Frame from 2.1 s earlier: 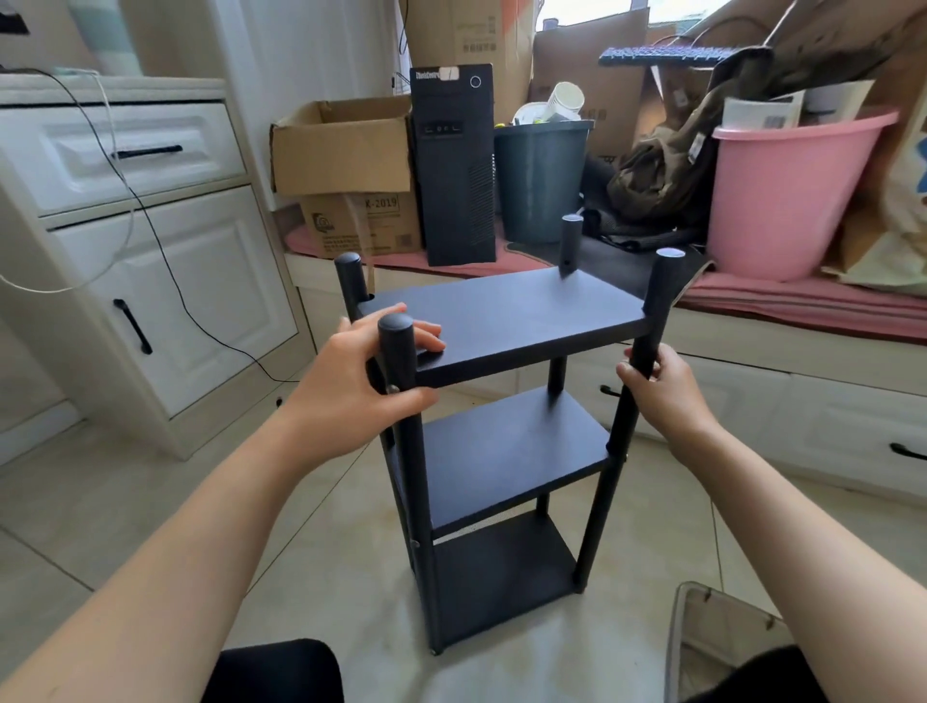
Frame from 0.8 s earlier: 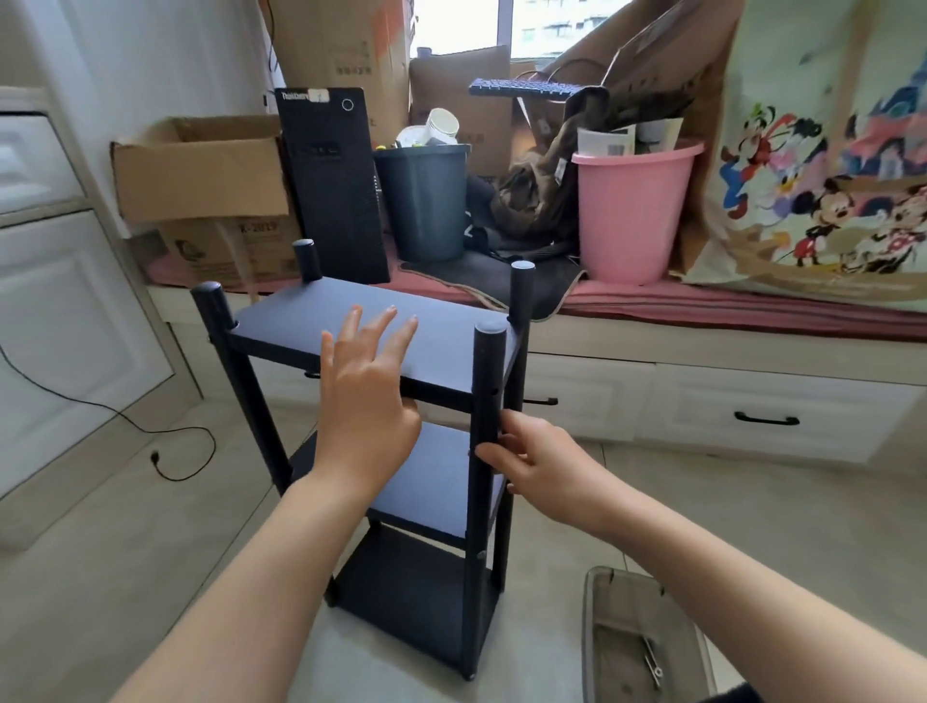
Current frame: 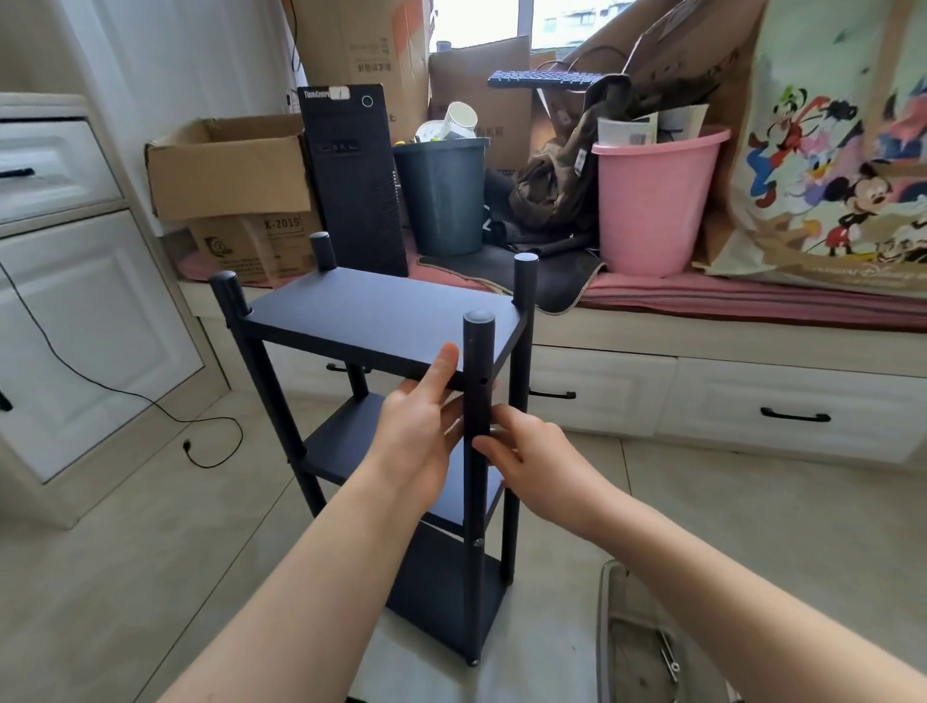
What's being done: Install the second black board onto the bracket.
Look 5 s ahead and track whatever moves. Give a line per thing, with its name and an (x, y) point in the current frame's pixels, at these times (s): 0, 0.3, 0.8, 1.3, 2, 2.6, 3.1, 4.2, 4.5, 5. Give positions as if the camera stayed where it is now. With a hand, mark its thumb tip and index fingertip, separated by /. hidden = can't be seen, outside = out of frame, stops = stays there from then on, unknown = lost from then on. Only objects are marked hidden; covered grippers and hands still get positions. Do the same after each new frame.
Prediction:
black three-tier shelf rack: (398, 452) (402, 452) (408, 446) (405, 445) (395, 444) (436, 437) (469, 444) (541, 418) (537, 419) (473, 445)
left hand: (452, 349)/(469, 368) (453, 351)/(474, 366) (456, 353)/(473, 367) (454, 353)/(477, 368) (459, 352)/(482, 362) (530, 346)/(541, 352) (548, 345)/(552, 355) (568, 368)/(589, 364) stops
right hand: (477, 433)/(465, 424) (475, 434)/(465, 422) (536, 323)/(533, 316) (526, 248)/(516, 303) (521, 246)/(522, 308) (625, 361)/(602, 397) (671, 659)/(663, 659) (676, 657)/(661, 657) (670, 661)/(657, 657) (623, 534)/(627, 542)

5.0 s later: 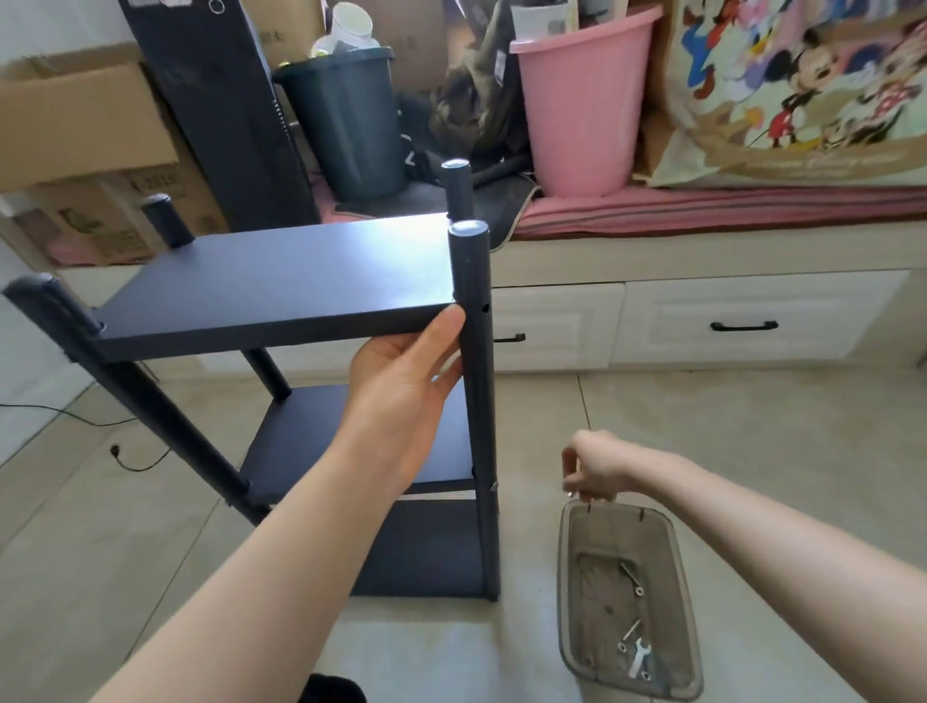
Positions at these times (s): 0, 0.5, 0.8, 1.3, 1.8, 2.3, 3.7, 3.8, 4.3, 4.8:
black three-tier shelf rack: (348, 432) (334, 442) (334, 437) (330, 440) stops
silver bolt: (571, 496) (532, 304) (508, 299) (505, 314) (506, 317) (493, 309) stops
right hand: (569, 482)/(574, 490) (549, 329)/(542, 312) (529, 313)/(517, 307) (529, 333)/(518, 319) (514, 338)/(505, 325) (497, 315)/(503, 316) (496, 323)/(512, 321) (496, 324)/(512, 323) (496, 322)/(519, 319) (478, 322)/(449, 191)

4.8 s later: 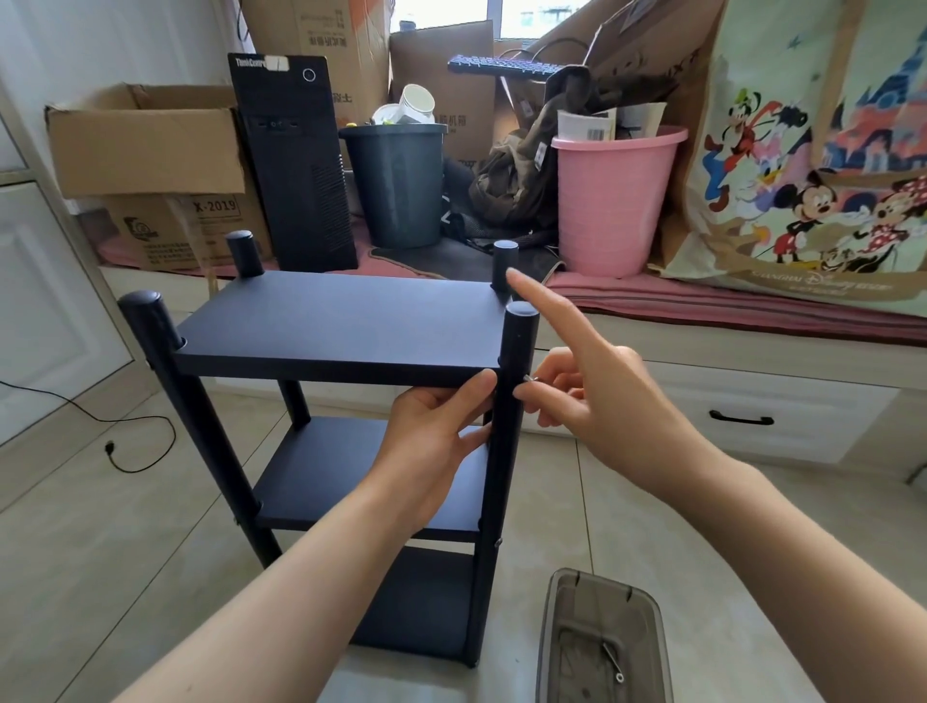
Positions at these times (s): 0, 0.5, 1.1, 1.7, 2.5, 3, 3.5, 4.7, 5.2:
black three-tier shelf rack: (365, 471) (363, 472) (362, 473) (361, 471) (368, 466) (409, 470) (428, 473) (441, 471) (405, 478)
left hand: (490, 369)/(515, 364) (492, 368)/(515, 362) (493, 375)/(506, 368) (529, 389)/(485, 343) (525, 375)/(497, 333) (508, 383)/(501, 343) (507, 380)/(493, 352) (505, 376)/(489, 351) (506, 380)/(487, 344)
right hand: (515, 387)/(511, 277) (515, 386)/(504, 281) (521, 379)/(507, 288) (526, 361)/(557, 285) (497, 330)/(472, 339) (524, 344)/(490, 369) (599, 619)/(592, 625) (606, 685)/(590, 684) (537, 474)/(530, 476)

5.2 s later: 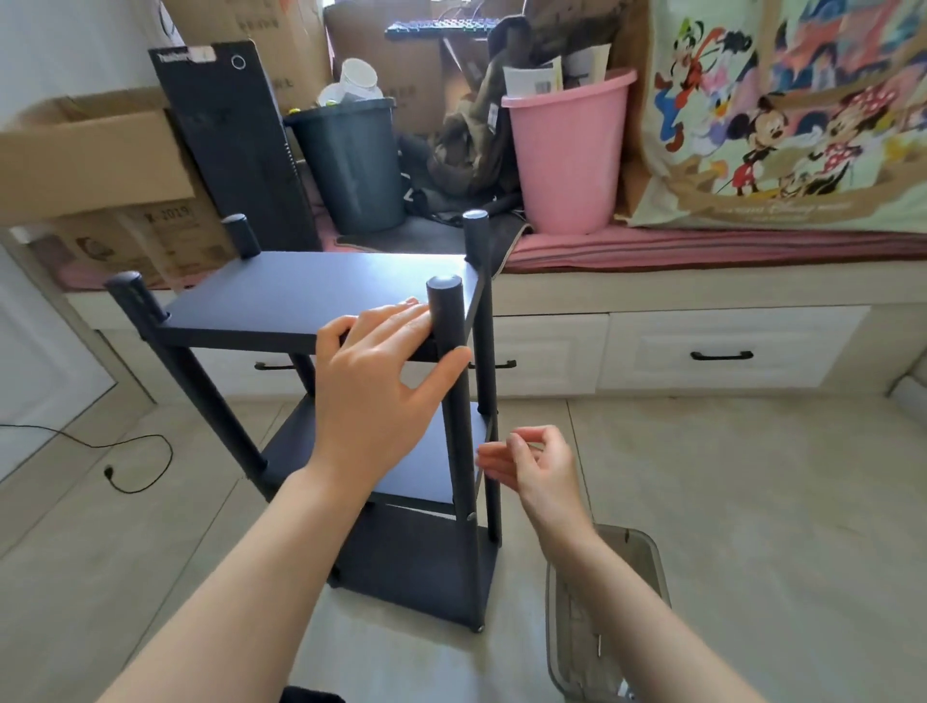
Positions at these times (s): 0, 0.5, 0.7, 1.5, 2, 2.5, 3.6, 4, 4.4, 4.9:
black three-tier shelf rack: (377, 452) (332, 445) (296, 433) (105, 524) (258, 543) (258, 536) (264, 514) (256, 512) stops
silver bolt: hidden hidden hidden hidden hidden (117, 621) (122, 620) (121, 641) (124, 655) (118, 649)
left hand: (461, 344)/(442, 313) (398, 310)/(388, 285) (296, 260)/(297, 253) outside (91, 615)/(109, 604) (106, 633)/(120, 615) (129, 619)/(136, 570) (133, 637)/(131, 586) (136, 650)/(154, 584) (139, 639)/(161, 564)
right hand: (516, 433)/(509, 436) (440, 401)/(436, 411) (387, 368)/(386, 376) (123, 410)/(132, 414) (237, 503)/(238, 510) (244, 520)/(249, 524) (142, 480)/(167, 482) (149, 491)/(171, 491) (149, 498)/(168, 508) (159, 595)/(162, 612)

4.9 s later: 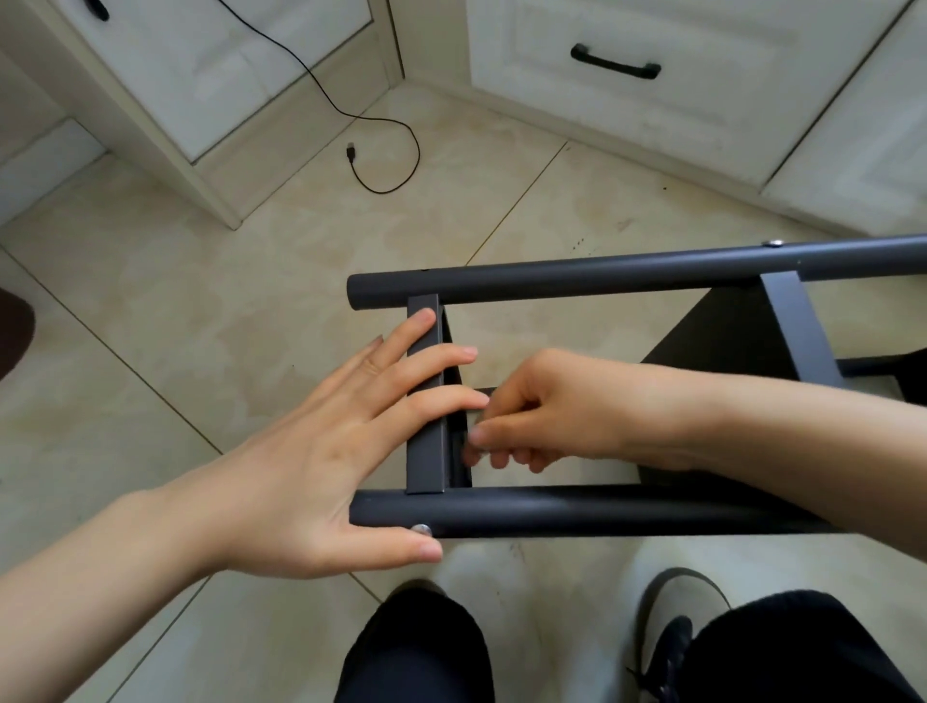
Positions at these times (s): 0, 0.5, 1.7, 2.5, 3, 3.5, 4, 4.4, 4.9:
right hand: (464, 428)/(461, 453) (436, 464)/(436, 470) (422, 473)/(416, 498) (436, 478)/(441, 492) (433, 475)/(440, 494) (424, 476)/(422, 490) (432, 477)/(446, 493) (434, 475)/(450, 491) (437, 478)/(455, 491)

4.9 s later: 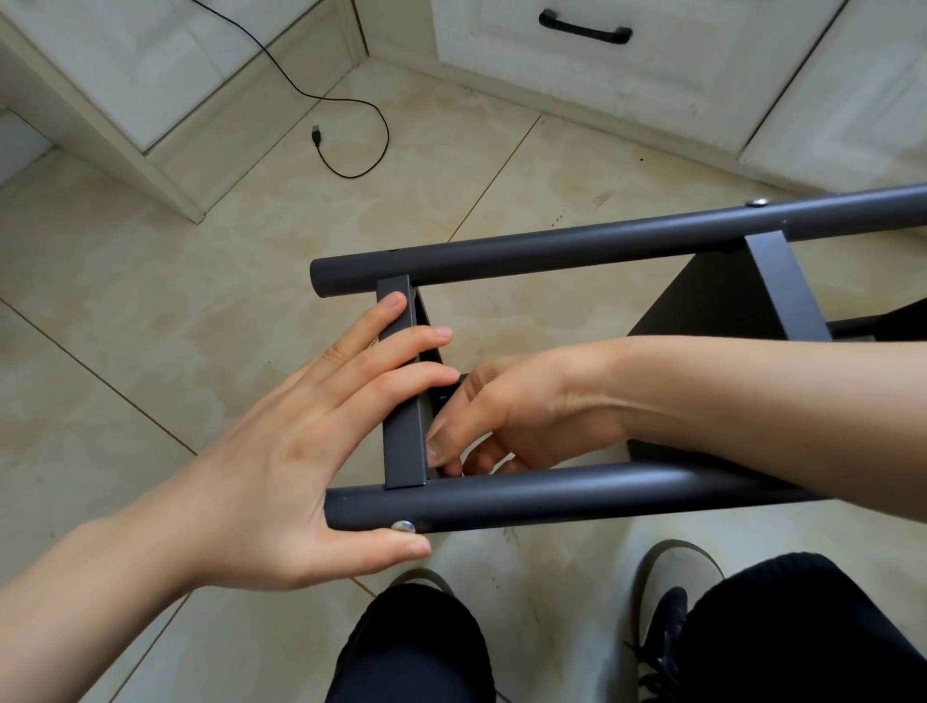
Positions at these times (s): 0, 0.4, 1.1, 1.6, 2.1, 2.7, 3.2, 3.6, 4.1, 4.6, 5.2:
black three-tier shelf rack: (721, 370) (720, 370) (720, 370) (720, 371) (719, 371) (720, 369) (749, 399) (784, 412) (810, 418) hidden hidden
silver bolt: (403, 526) (404, 527) (402, 527) (404, 526) (403, 525) (403, 526) (406, 524) (406, 504) (413, 490) hidden hidden
left hand: (435, 529)/(455, 370) (434, 529)/(454, 374) (435, 527)/(455, 374) (435, 527)/(455, 374) (434, 525)/(455, 374) (433, 527)/(454, 377) (437, 539)/(424, 347) (436, 546)/(323, 399) (400, 473)/(433, 434) unknown
right hand: (420, 469)/(439, 481) (421, 466)/(435, 482) (417, 461)/(428, 482) (422, 464)/(428, 479) (416, 463)/(436, 485) (416, 466)/(428, 486) (457, 462)/(438, 488) (547, 506)/(493, 461) (554, 476)/(500, 437) outside unknown

